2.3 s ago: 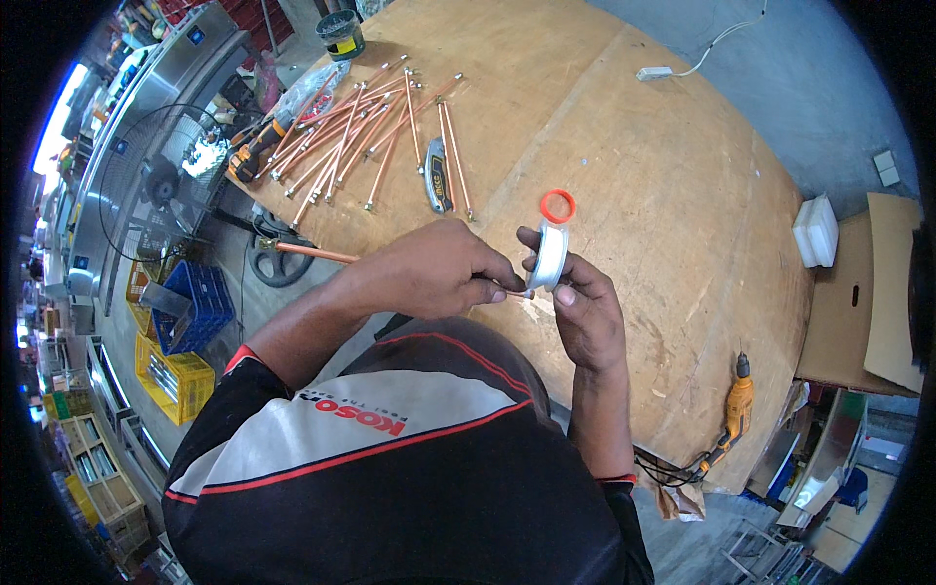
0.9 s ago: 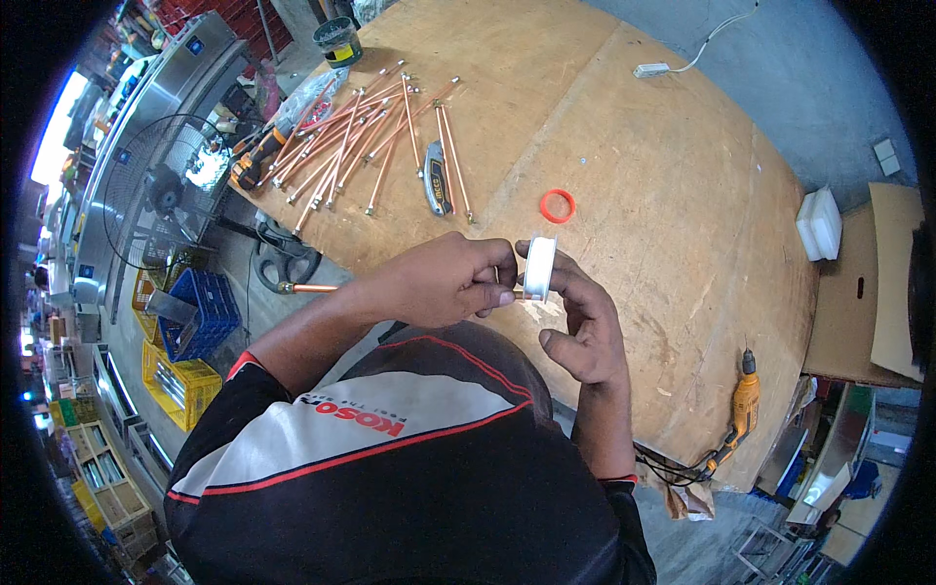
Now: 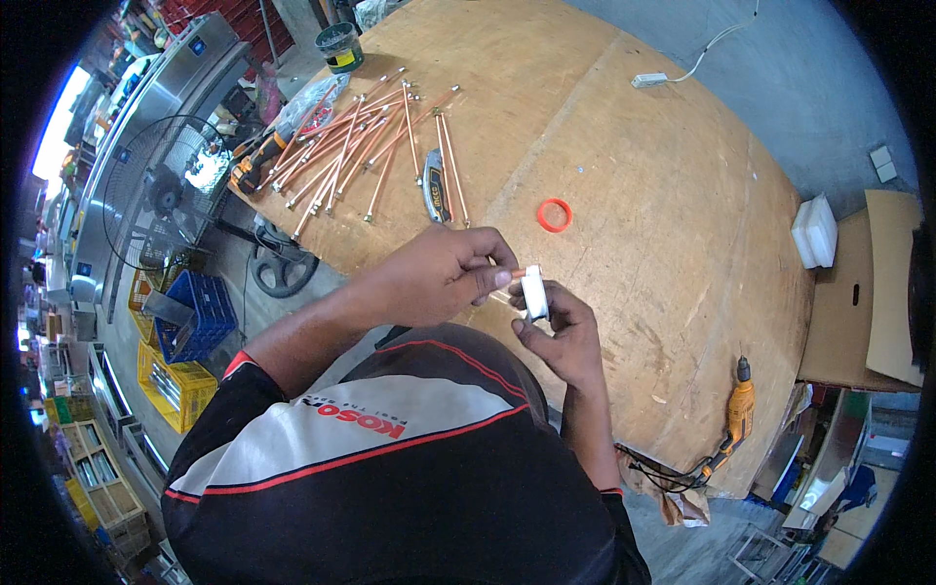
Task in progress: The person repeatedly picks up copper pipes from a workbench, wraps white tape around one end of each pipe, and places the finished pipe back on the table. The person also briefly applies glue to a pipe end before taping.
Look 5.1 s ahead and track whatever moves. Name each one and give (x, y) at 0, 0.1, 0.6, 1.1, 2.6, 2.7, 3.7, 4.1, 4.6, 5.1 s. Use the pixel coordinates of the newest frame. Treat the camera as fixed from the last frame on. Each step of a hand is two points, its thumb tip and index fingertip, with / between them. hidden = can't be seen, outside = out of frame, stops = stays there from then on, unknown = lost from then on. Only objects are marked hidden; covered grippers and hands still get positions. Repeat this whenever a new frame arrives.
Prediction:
copper pipe with brass nuts: (417, 291) (410, 301) (392, 291) (405, 292) (411, 292) (411, 298) (416, 303) (406, 302) (418, 296) (420, 309)
left hand: (507, 276)/(502, 274) (512, 298)/(504, 296) (499, 278)/(495, 275) (506, 281)/(500, 277) (503, 276)/(499, 271) (504, 284)/(502, 280) (506, 288)/(509, 285) (504, 299)/(501, 293) (506, 274)/(509, 280) (507, 311)/(506, 310)
right hand: (514, 330)/(516, 300) (525, 320)/(526, 284) (543, 357)/(519, 303) (526, 307)/(519, 294) (524, 328)/(521, 298) (525, 325)/(524, 294) (542, 323)/(525, 306) (566, 336)/(522, 297) (522, 342)/(532, 314) (527, 328)/(535, 306)

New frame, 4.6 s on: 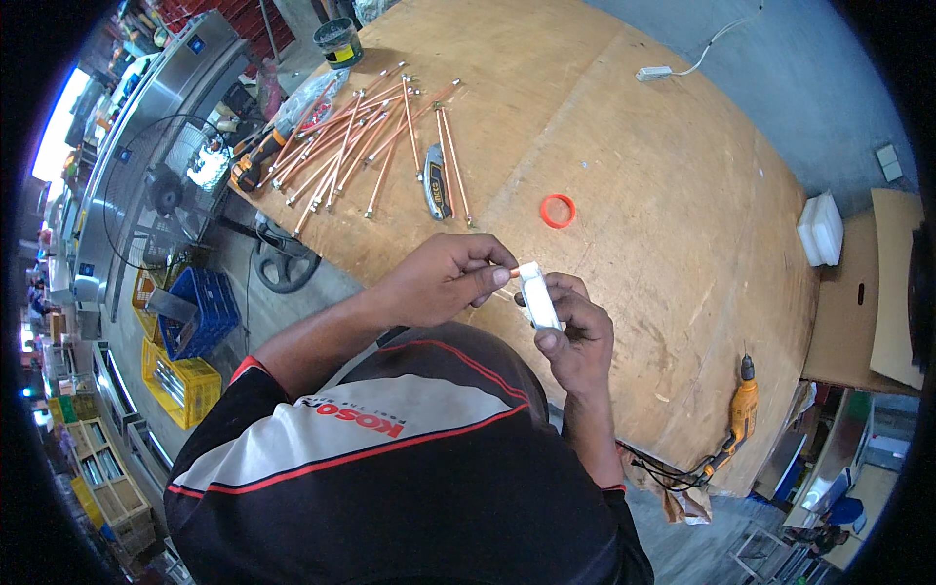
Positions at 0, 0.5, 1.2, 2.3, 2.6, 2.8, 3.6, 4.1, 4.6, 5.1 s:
copper pipe with brass nuts: (417, 297) (418, 310) (404, 292) (410, 317) (374, 199) (385, 146) (393, 161) (376, 202) (372, 215) (351, 207)
spool of white tape: (540, 304) (542, 293) (529, 294) (519, 305) (527, 264) (462, 259) (463, 269) (456, 253) (448, 234) (442, 221)
left hand: (506, 275)/(509, 280) (506, 313)/(506, 311) (493, 282)/(499, 274) (486, 298)/(496, 288) (407, 120)/(424, 119) (345, 66)/(361, 62) (392, 194)/(402, 178) (408, 233)/(433, 215) (399, 239)/(412, 221) (398, 190)/(418, 174)
right hand: (522, 344)/(533, 315) (527, 329)/(536, 307) (506, 347)/(507, 308) (506, 285)/(510, 269) (519, 255)/(516, 253) (456, 237)/(451, 242) (455, 247)/(459, 267) (412, 231)/(435, 227) (432, 223)/(444, 229) (418, 222)/(450, 196)

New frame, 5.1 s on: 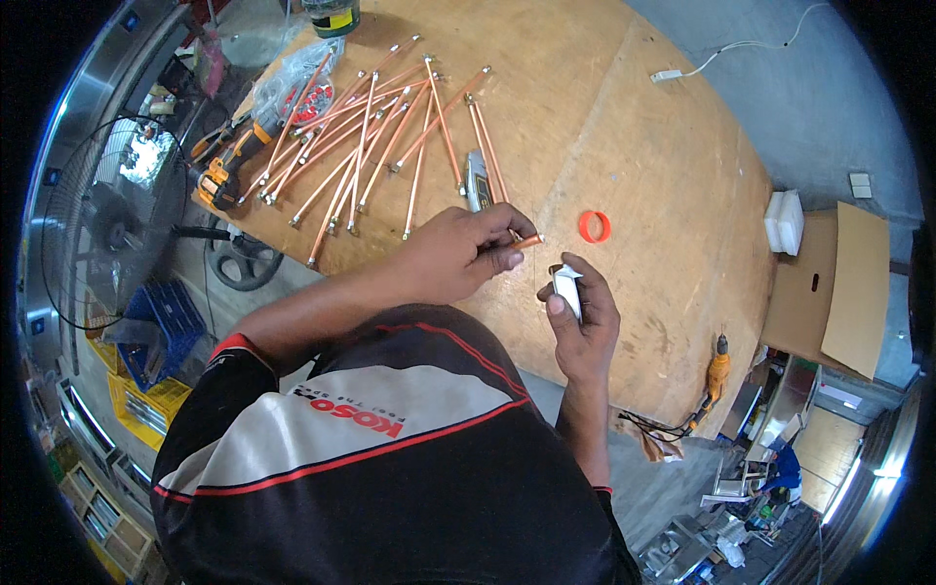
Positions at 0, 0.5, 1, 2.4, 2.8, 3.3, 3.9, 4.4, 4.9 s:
copper pipe with brass nuts: (446, 268) (445, 257) (463, 261) (493, 270) (477, 246) (495, 259) (452, 262) (435, 255) (451, 264)
spool of white tape: (566, 292) (555, 312) (564, 323) (585, 296) (582, 293) (569, 280) (585, 287) (556, 330) (532, 346)
left hand: (517, 256)/(528, 232) (535, 287)/(536, 276) (551, 308)/(552, 296) (561, 311)/(552, 303) (558, 319)/(553, 304) (563, 304)/(563, 283) (537, 317)/(529, 299) (532, 276)/(533, 266) (541, 260)/(540, 259)
right hand: (545, 296)/(563, 259) (530, 321)/(550, 267) (547, 329)/(554, 285) (558, 329)/(574, 288) (568, 322)/(561, 295) (554, 300)/(550, 283) (596, 315)/(565, 283) (545, 376)/(528, 342) (520, 380)/(520, 357)

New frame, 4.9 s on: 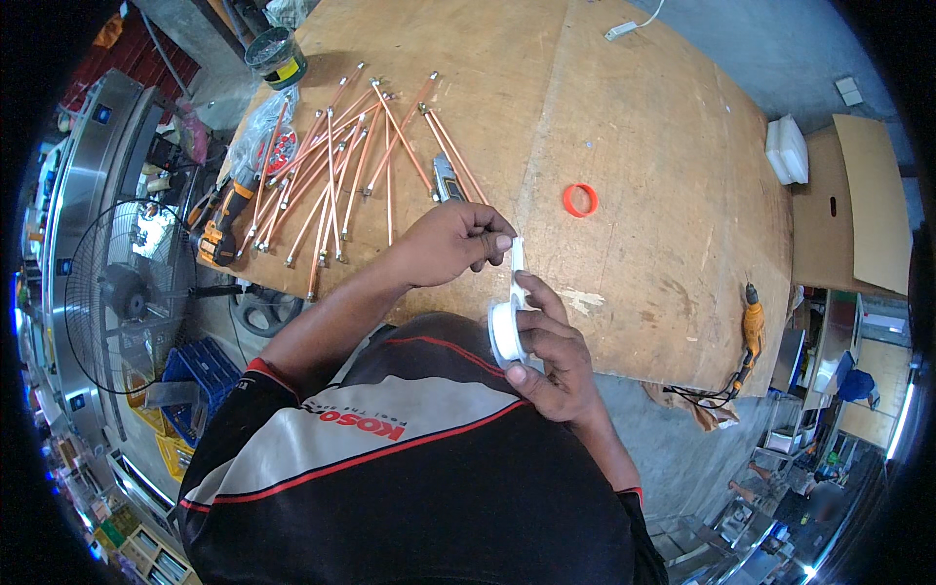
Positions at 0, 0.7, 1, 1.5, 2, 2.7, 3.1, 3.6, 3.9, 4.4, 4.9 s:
copper pipe with brass nuts: (421, 269) (415, 277) (411, 271) (427, 285) (413, 295) (413, 291) (426, 287) (402, 287) (415, 277) (432, 295) (419, 273)
spool of white tape: (507, 333) (539, 268) (515, 285) (524, 288) (536, 271) (533, 276) (521, 294) (525, 271) (515, 300) (537, 288) (501, 318)
left hand: (509, 244)/(510, 245) (513, 299)/(505, 293) (512, 267)/(507, 270) (512, 279)/(510, 267) (507, 295)/(506, 289) (510, 301)/(502, 303) (504, 256)/(499, 267) (500, 298)/(492, 304) (501, 265)/(496, 274) (493, 294)/(490, 299) (492, 249)/(486, 257)
right hand: (499, 371)/(499, 347) (543, 292)/(525, 278) (520, 324)/(500, 298) (521, 315)/(517, 298) (553, 308)/(514, 287) (556, 293)/(519, 281) (549, 321)/(507, 314) (547, 307)/(514, 280) (535, 362)/(504, 317) (521, 327)/(531, 301) (519, 364)/(511, 334)

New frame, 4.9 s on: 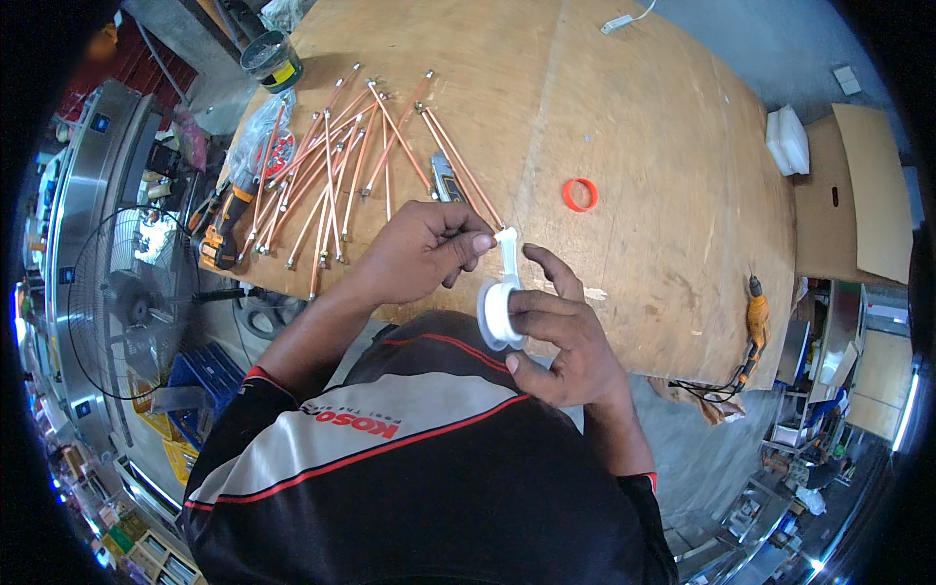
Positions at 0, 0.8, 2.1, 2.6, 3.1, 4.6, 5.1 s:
copper pipe with brass nuts: (417, 271) (401, 290) (412, 287) (466, 289) (400, 324) (444, 564) (413, 580)
spool of white tape: (500, 314) (518, 272) (505, 301) (531, 268) (568, 250) hidden hidden
left hand: (489, 245)/(484, 254) (505, 285)/(489, 293) (499, 273)/(499, 275) (522, 273)/(520, 265) (419, 284)/(418, 263) (427, 559)/(428, 556) (394, 575)/(392, 568)
right hand: (519, 360)/(511, 330) (535, 299)/(515, 294) (501, 338)/(506, 313) (527, 266)/(536, 277) (541, 235)/(551, 237) (446, 448)/(450, 438) (444, 438)/(447, 428)

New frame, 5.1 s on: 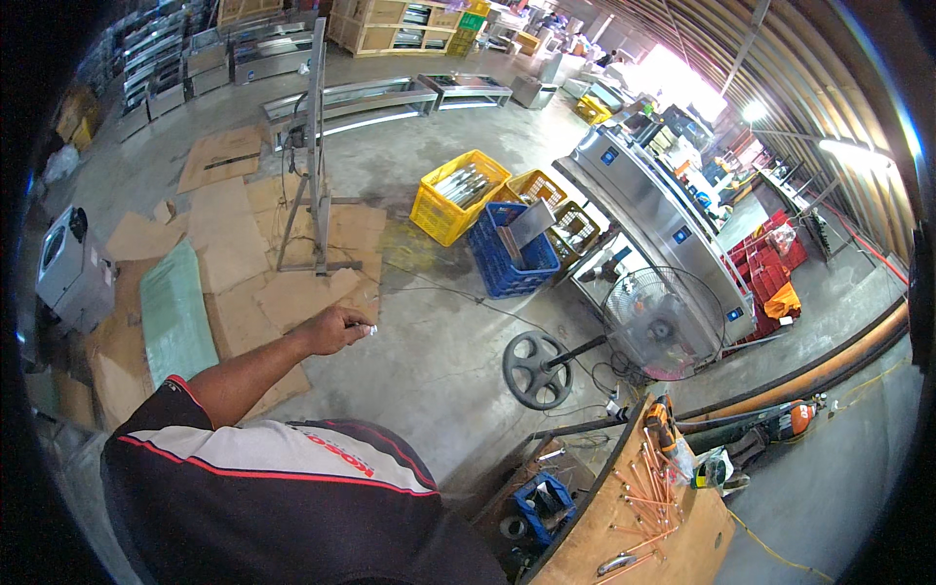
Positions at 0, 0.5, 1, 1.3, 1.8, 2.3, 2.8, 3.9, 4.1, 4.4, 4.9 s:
copper pipe with brass nuts: (336, 335) (348, 324) (342, 305) (350, 317) (349, 331) (357, 332) (355, 331) (349, 337) (348, 338) (362, 340) (417, 416)
small orange glue container: hidden hidden (492, 475) (448, 384) (438, 369) (440, 371) (439, 374) (441, 386) (438, 390) (485, 406) (542, 542)
left hand: (370, 333)/(369, 333) (374, 325)/(374, 326) (390, 305)/(399, 300) (394, 331)/(408, 317) (392, 347)/(405, 332) (398, 349)/(409, 338) (399, 352)/(411, 338) (399, 365)/(412, 348) (399, 364)/(411, 349) (403, 356)/(411, 346) (482, 407)/(478, 424)
right hand: (464, 498)/(466, 502) (464, 498)/(466, 502) (512, 475)/(501, 467) (412, 390)/(449, 390) (414, 374)/(450, 378) (415, 375)/(451, 383) (418, 379)/(455, 387) (418, 393)/(457, 404) (414, 393)/(455, 407) (444, 408)/(472, 412) (533, 529)/(550, 537)

